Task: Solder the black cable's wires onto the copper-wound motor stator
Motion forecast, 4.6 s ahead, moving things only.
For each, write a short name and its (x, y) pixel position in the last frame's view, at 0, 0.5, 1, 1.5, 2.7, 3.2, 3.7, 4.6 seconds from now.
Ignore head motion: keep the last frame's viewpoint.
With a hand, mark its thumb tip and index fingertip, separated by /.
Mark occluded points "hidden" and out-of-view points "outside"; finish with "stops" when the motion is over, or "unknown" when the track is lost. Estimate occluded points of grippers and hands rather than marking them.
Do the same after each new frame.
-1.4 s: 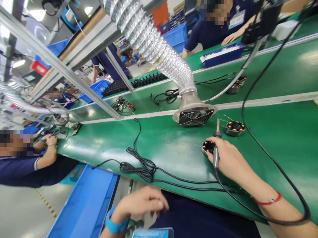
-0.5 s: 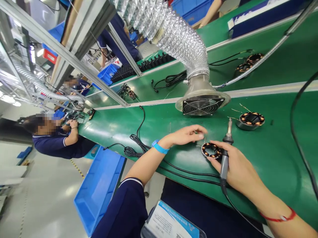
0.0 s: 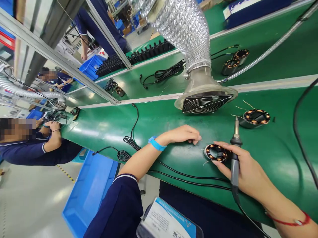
soldering iron: (235, 157) (242, 155) (243, 153) (243, 151) hidden hidden hidden (254, 161)
copper-wound motor stator: (216, 153) (220, 151) (221, 151) (221, 149) (226, 147) stops
bundled black cable: (129, 149) (129, 149) (129, 149) (129, 149) (129, 149) (139, 135) (145, 132) (147, 131)
thin silver solder wire: hidden hidden hidden hidden (77, 106) (108, 118) (156, 109) (149, 111)
left hand: (203, 139)/(194, 144) (208, 141)/(208, 148) (209, 150)/(208, 156) (209, 144)/(208, 148) (126, 162)/(138, 148) (136, 132)/(139, 127) (203, 163)/(197, 162) (208, 157)/(203, 161)
right hand: (214, 159)/(215, 144) (217, 155)/(220, 143) (218, 154)/(221, 143) (219, 153)/(221, 142) unknown

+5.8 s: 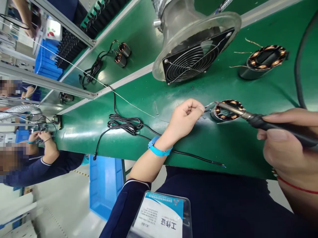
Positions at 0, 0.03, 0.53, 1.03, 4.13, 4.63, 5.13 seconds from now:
soldering iron: (271, 126) (270, 126) (263, 125) (262, 123) hidden (265, 128) (238, 121)
copper-wound motor stator: (228, 112) (228, 112) (228, 112) (228, 112) (228, 112) (228, 112) (221, 109)
thin silver solder wire: (119, 96) (120, 95) (127, 95) (128, 95) (135, 101) (133, 101) (133, 98)
left hand: (203, 108)/(202, 112) (203, 108)/(202, 112) (205, 106)/(203, 112) (205, 107)/(203, 111) (206, 115)/(203, 119) (205, 116)/(204, 120) (207, 115)/(207, 118)
right hand: (260, 125)/(258, 119) (259, 126)/(257, 121) (255, 127)/(252, 118) (248, 130)/(250, 117) unknown

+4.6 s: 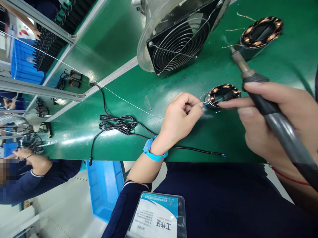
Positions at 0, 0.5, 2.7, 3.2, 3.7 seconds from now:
soldering iron: (268, 109) (236, 106) hidden hidden (266, 114)
copper-wound motor stator: (223, 97) (216, 97) (223, 97) stops
right hand: (234, 109)/(240, 85) (211, 108)/(216, 86) unknown

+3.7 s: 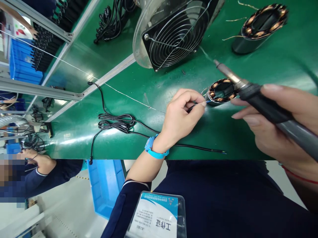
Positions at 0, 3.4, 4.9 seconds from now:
soldering iron: (268, 108) (289, 91) (248, 89)
copper-wound motor stator: (222, 93) (222, 93) (226, 98)
thin silver solder wire: (112, 89) (109, 88) (104, 86)
right hand: (243, 116)/(262, 85) (246, 101)/(244, 77) (216, 99)/(219, 79)

